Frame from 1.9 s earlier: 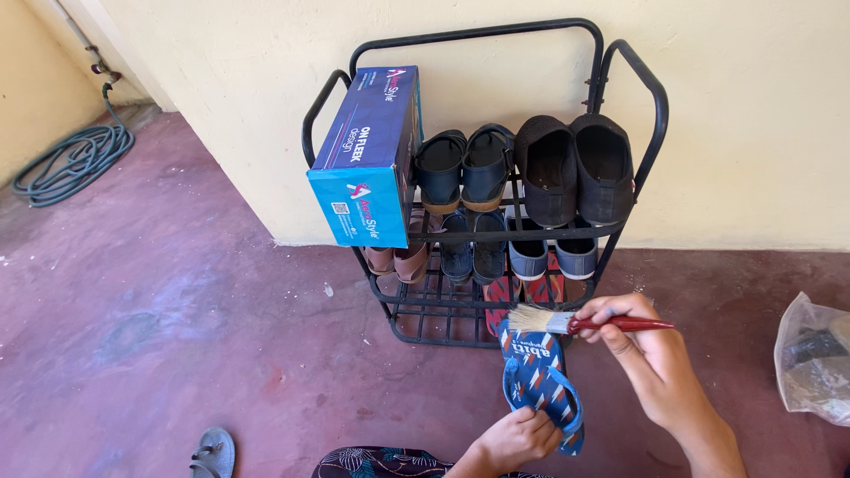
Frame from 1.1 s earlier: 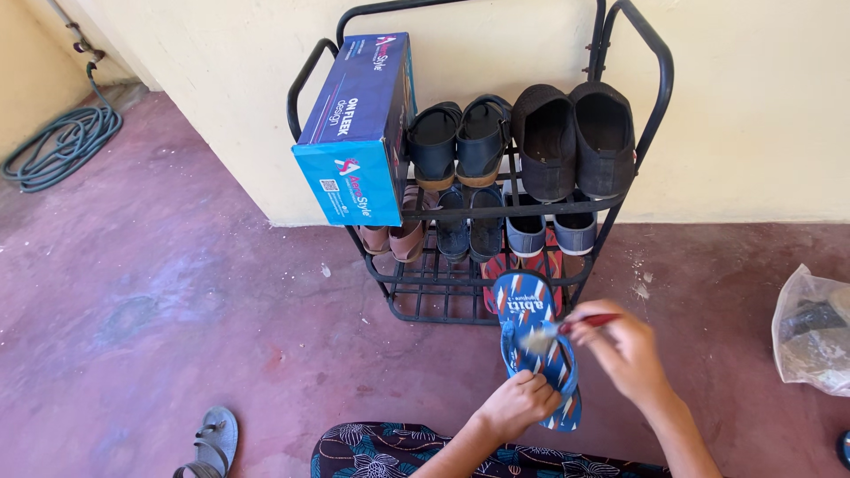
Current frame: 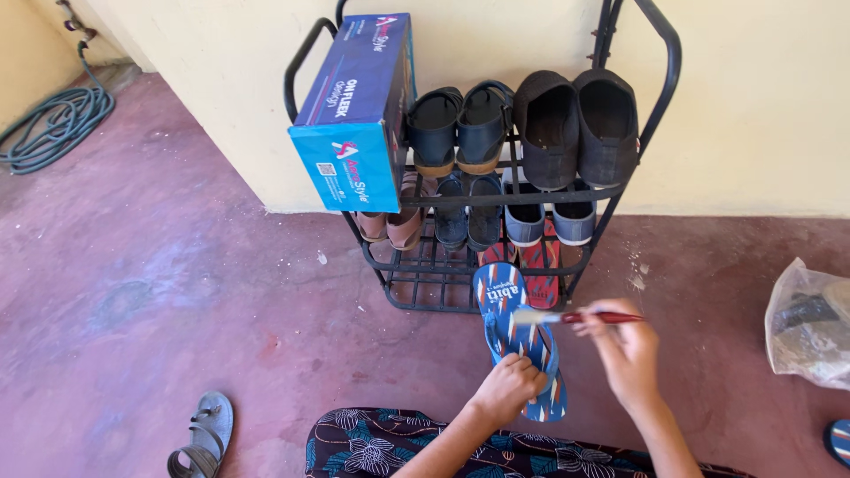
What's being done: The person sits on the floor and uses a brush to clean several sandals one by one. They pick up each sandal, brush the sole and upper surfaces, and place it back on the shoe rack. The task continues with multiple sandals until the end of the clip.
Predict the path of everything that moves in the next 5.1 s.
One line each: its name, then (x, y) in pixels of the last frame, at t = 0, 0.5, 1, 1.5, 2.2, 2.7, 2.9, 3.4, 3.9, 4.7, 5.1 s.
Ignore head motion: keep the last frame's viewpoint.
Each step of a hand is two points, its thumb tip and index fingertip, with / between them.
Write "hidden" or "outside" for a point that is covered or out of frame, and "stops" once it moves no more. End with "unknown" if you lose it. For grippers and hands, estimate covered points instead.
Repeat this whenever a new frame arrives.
paintbrush with red handle: (574, 317) (634, 329) (675, 360) (678, 379) (691, 378) (675, 390) (686, 392) (765, 411) outside outside (626, 367)
blue patterned flip-flop: (519, 341) (512, 349) (464, 305) (435, 309) (456, 300) (470, 293) (460, 290) (464, 288) (466, 270) stops
blue patterned flip-flop: (839, 439) (839, 439) (839, 439) (839, 439) (839, 439) (839, 439) (839, 439) (839, 439) (839, 439) (788, 328) (543, 321)
left hand: (526, 397)/(532, 386) (537, 362)/(525, 354) (457, 312)/(462, 314) (435, 324)/(436, 325) (441, 269)/(439, 274) (463, 244)/(460, 247) (463, 249)/(460, 253) (456, 256)/(454, 258) (502, 299)/(500, 290) (563, 361)/(564, 350) (531, 322)/(554, 321)
right hand: (587, 318)/(587, 311) (647, 331)/(649, 325) (698, 369)/(697, 367) (704, 384)/(702, 384) (717, 384)/(715, 387) (704, 380)/(702, 379) (708, 393)/(705, 389) (793, 420)/(792, 422) outside (811, 354)/(828, 343) (586, 362)/(572, 334)

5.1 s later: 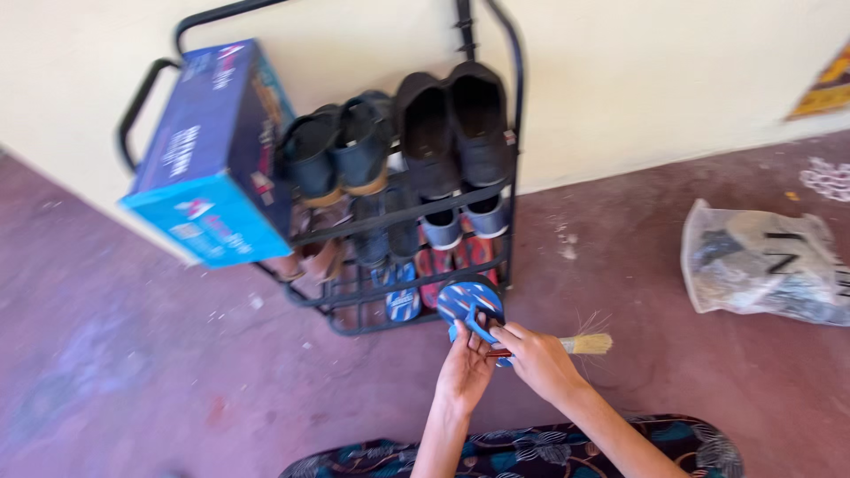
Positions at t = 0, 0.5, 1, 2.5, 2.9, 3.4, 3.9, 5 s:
paintbrush with red handle: (547, 348) (522, 339) (520, 360) (513, 352) (523, 342) (504, 360) (574, 348) (476, 377)
blue patterned flip-flop: (474, 316) (447, 343) (439, 349) (418, 356) (419, 355) (419, 354) (421, 353) (388, 324)
left hand: (457, 324)/(480, 315) (424, 344)/(431, 339) (407, 351)/(417, 347) (382, 367)/(390, 365) (383, 367)/(391, 364) (386, 363)/(394, 358) (384, 365)/(393, 359) (439, 370)/(435, 365)
right hand: (512, 352)/(492, 328) (529, 334)/(519, 334) (520, 359)/(516, 357) (514, 357)/(513, 355) (513, 362)/(513, 360) (466, 368)/(463, 365) (522, 333)/(516, 321) (488, 399)/(485, 392)

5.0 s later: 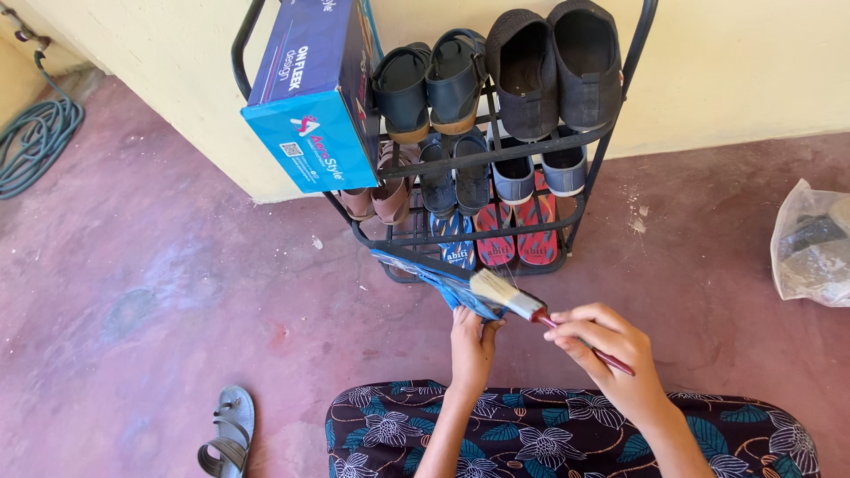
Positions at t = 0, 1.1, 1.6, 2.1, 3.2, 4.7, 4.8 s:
paintbrush with red handle: (547, 320) (517, 302) (552, 258) (582, 251) (555, 234) (625, 233) (613, 255)
blue patterned flip-flop: (441, 279) (469, 287) (485, 282) (493, 284) (522, 287) (539, 294) (537, 291)
left hand: (498, 319)/(495, 313) (512, 337)/(512, 332) (515, 331)/(514, 330) (518, 332)/(516, 328) (522, 343)/(530, 333) (533, 348)/(542, 342) (530, 347)/(541, 340)
right hand: (558, 341)/(555, 336) (525, 330)/(524, 317) (555, 284)/(554, 270) (588, 267)/(588, 257) (577, 235)/(573, 230) (662, 241)/(657, 231) (647, 266)/(642, 257)

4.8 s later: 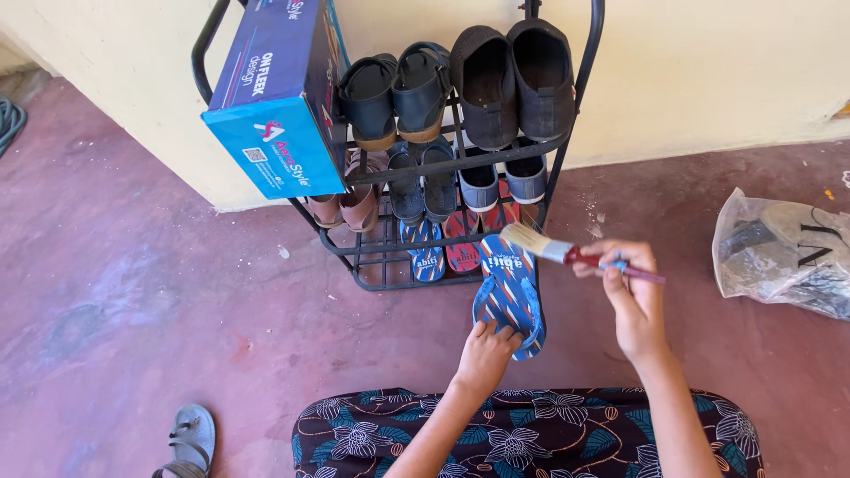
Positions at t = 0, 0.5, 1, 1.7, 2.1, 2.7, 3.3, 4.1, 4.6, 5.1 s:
paintbrush with red handle: (579, 258) (547, 267) (588, 244) (560, 302) (570, 317) (528, 283) (529, 315) (571, 325) (544, 311) (630, 319)
blue patterned flip-flop: (510, 295) (510, 290) (503, 294) (478, 285) (473, 288) (464, 295) (432, 280) (429, 284) (426, 285) (418, 282)
left hand: (503, 349)/(514, 342) (503, 347)/(514, 339) (499, 349)/(510, 342) (487, 338)/(492, 326) (490, 333)/(485, 326) (441, 293)/(442, 288) (390, 289)/(396, 290) (378, 292)/(383, 293) (384, 294)/(389, 296) (369, 291)/(375, 294)
right hand: (610, 268)/(605, 259) (567, 266)/(560, 261) (602, 259)/(598, 253) (572, 300)/(568, 293) (583, 310)/(576, 310) (548, 312)/(543, 306) (546, 331)/(537, 330) (519, 312)/(506, 293) (480, 306)/(483, 298) (572, 277)/(575, 260)

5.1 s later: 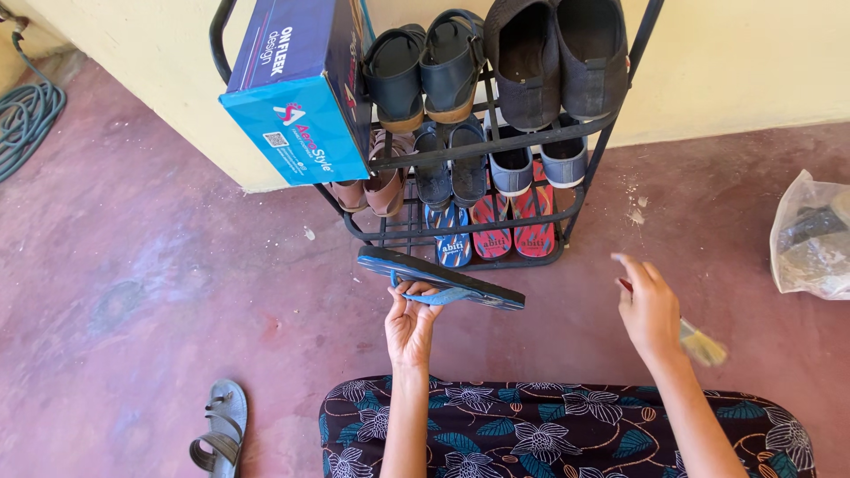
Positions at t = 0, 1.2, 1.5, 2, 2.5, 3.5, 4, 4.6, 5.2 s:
paintbrush with red handle: (675, 324) (514, 287) (524, 269) (568, 275) (582, 270) (614, 262) (582, 259) (565, 273) (603, 259)
blue patterned flip-flop: (441, 279) (443, 272) (452, 257) (459, 262) (466, 256) (500, 267) (500, 276) (481, 278) (461, 280)
left hand: (390, 288)/(396, 291) (400, 279)/(406, 279) (405, 265)/(413, 267) (407, 270)/(415, 270) (412, 267)/(417, 268) (440, 277)/(443, 275) (449, 280)/(459, 276) (480, 291)/(479, 283) (491, 299)/(488, 291)
right hand: (609, 276)/(613, 258) (518, 296)/(523, 285) (523, 283)/(534, 271) (573, 275)/(582, 266) (596, 282)/(599, 268) (640, 271)/(634, 262) (597, 277)/(587, 265) (595, 280)/(586, 272) (617, 273)/(607, 266)

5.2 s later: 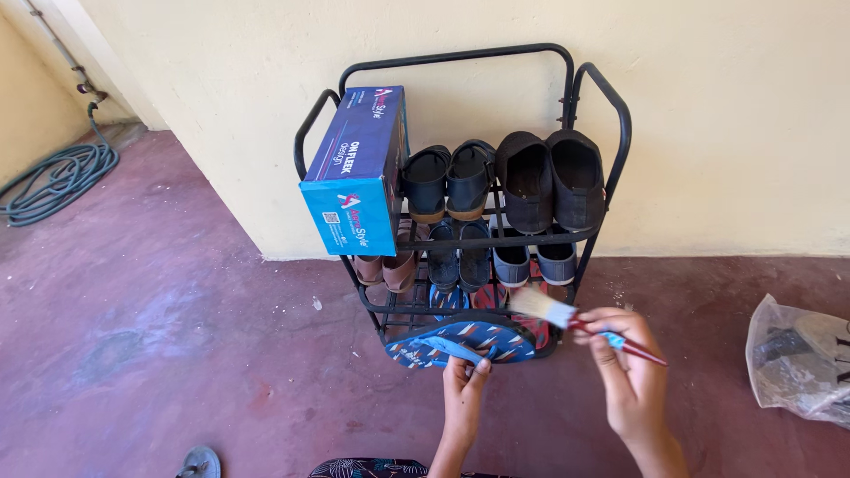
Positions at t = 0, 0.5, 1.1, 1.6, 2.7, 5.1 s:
paintbrush with red handle: (582, 325) (547, 348) (551, 362) (575, 342) (560, 338) hidden
blue patterned flip-flop: (461, 341) (453, 344) (457, 339) (484, 348) (502, 373) (426, 318)
grey strappy sandal: (199, 466) (199, 466) (199, 466) (199, 466) (199, 466) outside
left hand: (487, 361)/(485, 354) (490, 359)/(480, 356) (487, 381)/(477, 377) (491, 400)/(493, 393) (493, 438)/(501, 425) outside
right hand: (593, 337)/(586, 332) (563, 363)/(559, 354) (571, 376)/(564, 379) (598, 358)/(584, 358) (586, 343)/(574, 346) unknown

